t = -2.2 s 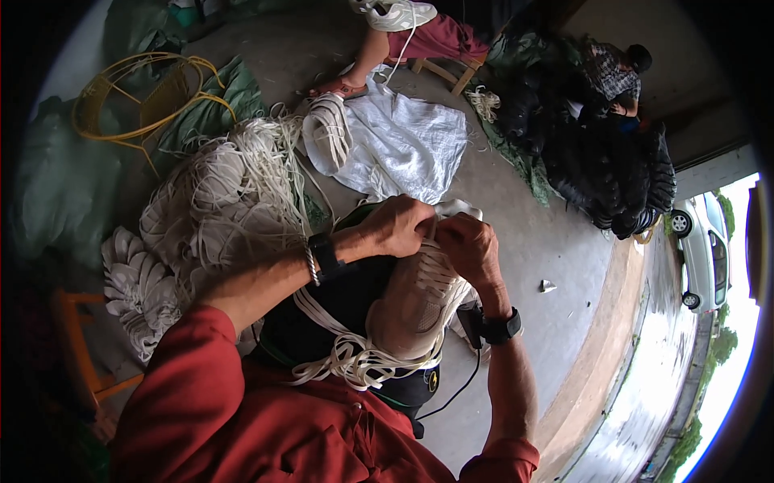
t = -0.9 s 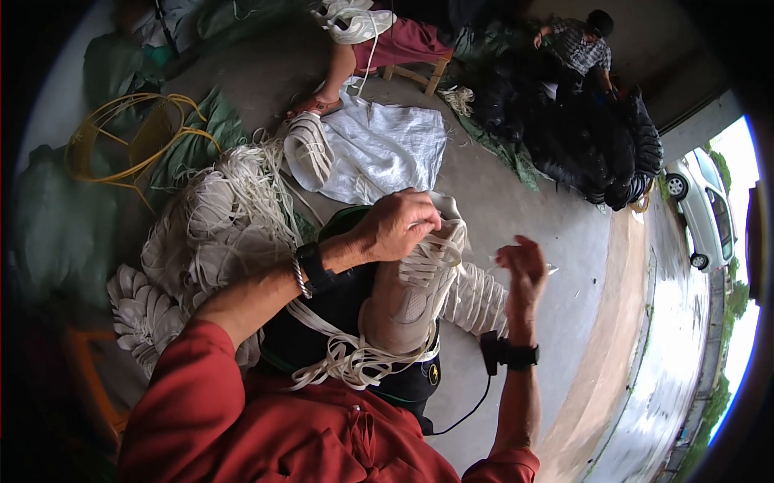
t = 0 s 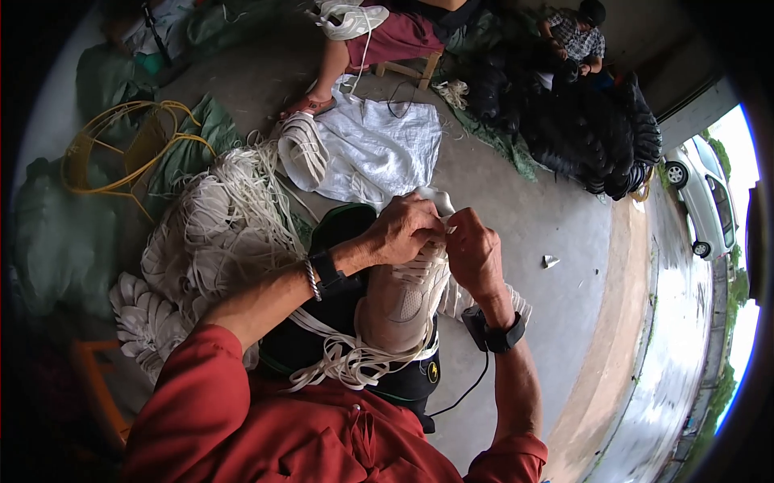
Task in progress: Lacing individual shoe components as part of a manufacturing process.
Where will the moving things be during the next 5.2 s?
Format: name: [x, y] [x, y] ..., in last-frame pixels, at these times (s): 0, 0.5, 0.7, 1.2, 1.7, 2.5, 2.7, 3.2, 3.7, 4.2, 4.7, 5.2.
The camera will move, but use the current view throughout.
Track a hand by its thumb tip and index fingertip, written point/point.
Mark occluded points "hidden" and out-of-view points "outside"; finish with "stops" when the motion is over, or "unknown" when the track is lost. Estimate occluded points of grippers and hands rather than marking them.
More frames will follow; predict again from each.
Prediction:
white sneaker upper: [414, 275] [412, 274] [414, 275] [412, 274] [410, 267] [408, 266] [409, 266] [410, 264] [491, 237] [500, 260] [515, 299] [468, 331]
white sneaker upper: hidden hidden hidden hidden hidden hidden hidden hidden [418, 283] [418, 289] [402, 278] [399, 275]
flat white shoelace: [429, 256] [432, 253] [435, 255] [432, 255] [422, 240] [418, 238] [419, 238] [423, 235] [512, 216] [529, 255] [538, 308] [475, 323]
flat white shoelace: hidden hidden hidden hidden hidden hidden hidden hidden [418, 292] [423, 298] [412, 308] [404, 307]
left hand: [432, 233]/[441, 231] [428, 232]/[439, 228] [433, 232]/[441, 227] [433, 229]/[434, 222] [380, 213]/[374, 206] [374, 203]/[378, 215] [372, 195]/[381, 216] [362, 201]/[364, 220] [386, 235]/[388, 234] [424, 252]/[418, 220] [396, 240]/[381, 215] [391, 239]/[380, 219]
right hand: [455, 232]/[457, 227] [453, 241]/[460, 230] [457, 242]/[463, 224] [455, 233]/[453, 227] [471, 225]/[464, 218] [457, 251]/[461, 252] [466, 244]/[463, 252] [476, 227]/[471, 227] [486, 260]/[487, 247] [503, 268]/[505, 259] [535, 320]/[535, 316] [491, 330]/[498, 325]

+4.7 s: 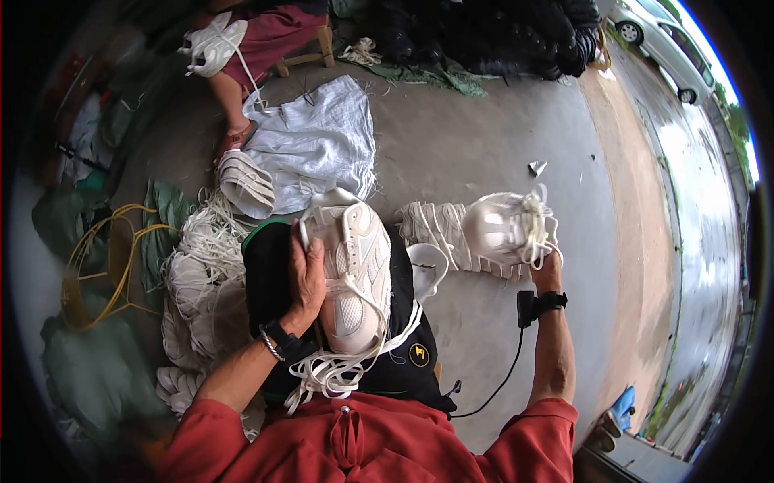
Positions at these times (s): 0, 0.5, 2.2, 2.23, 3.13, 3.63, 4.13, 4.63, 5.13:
white sneaker upper: [505, 227] [470, 286] [457, 310] [458, 311] [495, 277] [516, 291] [512, 325] [481, 329] [471, 313]
white sneaker upper: [426, 268] [426, 268] [478, 304] [479, 305] [512, 281] [529, 297] [526, 321] [506, 309] [502, 295]
flat white shoelace: [535, 227] [476, 269] [449, 291] [450, 291] [488, 256] [512, 269] [504, 301] [469, 310] [452, 300]
right hand: [537, 241]/[536, 237] [496, 271]/[503, 260] [450, 289]/[447, 298] [450, 290]/[447, 299] [476, 259]/[474, 263] [499, 269]/[497, 277] [497, 303]/[497, 309] [468, 315]/[472, 325] [479, 290]/[485, 291]

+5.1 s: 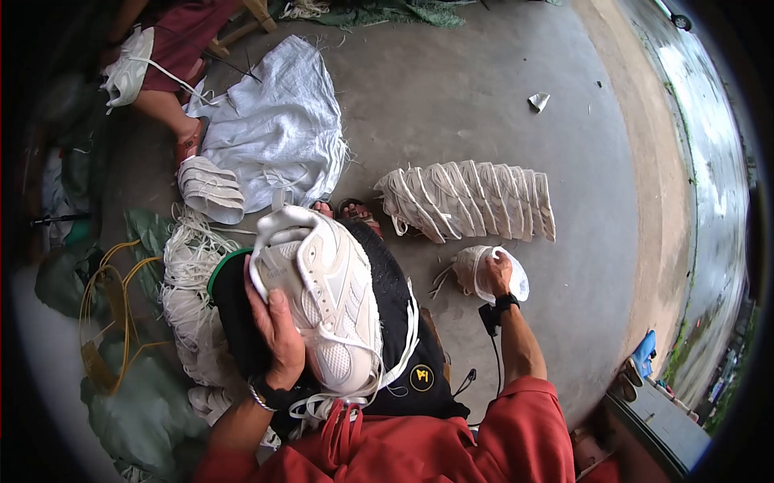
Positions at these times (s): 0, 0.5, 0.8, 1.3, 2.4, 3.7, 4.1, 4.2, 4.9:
white sneaker upper: [481, 273] hidden hidden hidden [473, 322] stops
white sneaker upper: [322, 296] [339, 297] [333, 301] [340, 273] [314, 324] stops
flat white shoelace: [343, 342] [363, 265] [363, 257] [365, 239] [285, 255] [383, 203] [350, 232] [350, 247] [346, 257]
left hand: [271, 291]/[252, 259] [299, 336]/[283, 299] [309, 339]/[297, 334] [293, 449]/[301, 446] [121, 373]/[119, 368] [203, 376]/[206, 381] [216, 363]/[216, 365] [200, 345]/[202, 350] [285, 310]/[286, 310]
right hand: [486, 256]/[493, 254] [327, 221]/[329, 190] [282, 278]/[279, 236] [377, 321]/[382, 311] [309, 369]/[274, 336] [699, 280]/[701, 280] [632, 245]/[627, 230] [534, 238]/[526, 223] [346, 293]/[351, 293]

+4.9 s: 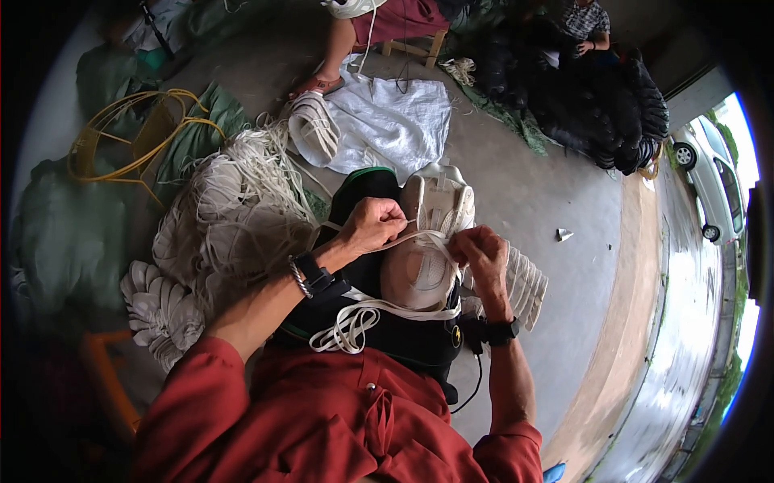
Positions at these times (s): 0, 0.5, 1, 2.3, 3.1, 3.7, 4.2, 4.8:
left hand: [405, 222]/[402, 224] [407, 224]/[402, 225] [406, 224]/[402, 221] [411, 227]/[407, 211] [396, 232]/[402, 217] [464, 308]/[454, 308] [445, 225]/[447, 232] [448, 238]/[452, 235]
right hand: [462, 235]/[460, 239] [466, 229]/[467, 228] [422, 213]/[423, 201] [420, 227]/[415, 218] [421, 219]/[423, 206] [458, 225]/[456, 215] [468, 238]/[455, 224] [466, 239]/[461, 230]

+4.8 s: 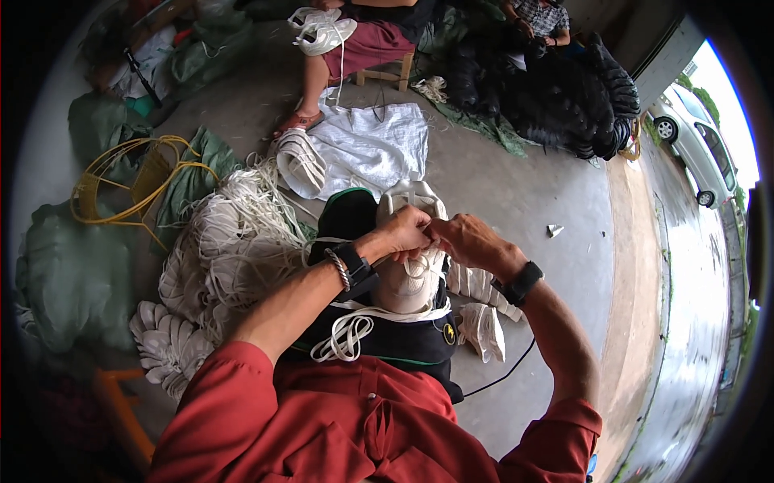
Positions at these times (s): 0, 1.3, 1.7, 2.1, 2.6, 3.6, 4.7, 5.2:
flat white shoelace: [418, 257] [366, 217] [410, 233] [402, 238] [398, 240] [422, 242] [406, 237] [405, 241]
left hand: [428, 242]/[431, 240] [306, 195]/[311, 197] [213, 222]/[215, 218] [213, 228]/[217, 228] [366, 274]/[367, 266] [418, 239]/[413, 232] [375, 228]/[372, 228] [383, 237]/[389, 230]
right hand: [445, 241]/[438, 233] [398, 237]/[387, 236] [576, 182]/[571, 180] [447, 216]/[441, 218] [423, 235]/[424, 226] [446, 240]/[441, 229] [437, 232]/[432, 232] [415, 226]/[423, 225]

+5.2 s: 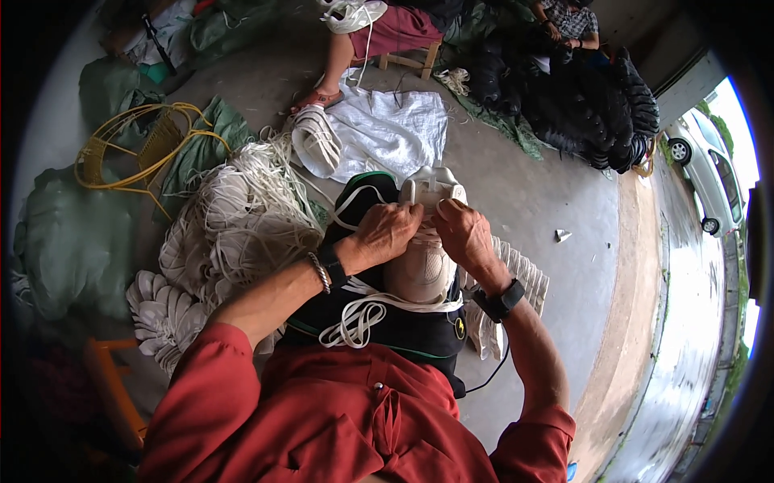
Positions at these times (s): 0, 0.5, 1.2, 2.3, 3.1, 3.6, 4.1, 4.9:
flat white shoelace: [427, 232] [430, 226] [431, 224] [445, 228] [423, 231] [421, 230] [426, 231] [409, 236]
left hand: [404, 225]/[412, 218] [402, 231]/[406, 226] [337, 192]/[344, 178] [368, 189]/[384, 196] [161, 257]/[159, 264] [363, 197]/[369, 188] [400, 217]/[397, 218] [400, 217]/[411, 201]
right hand: [439, 218]/[447, 217] [461, 218]/[465, 216] [556, 192]/[553, 203] [693, 316]/[689, 322] [461, 228]/[455, 239] [459, 219]/[465, 223] [455, 201]/[456, 196] [415, 218]/[411, 211]

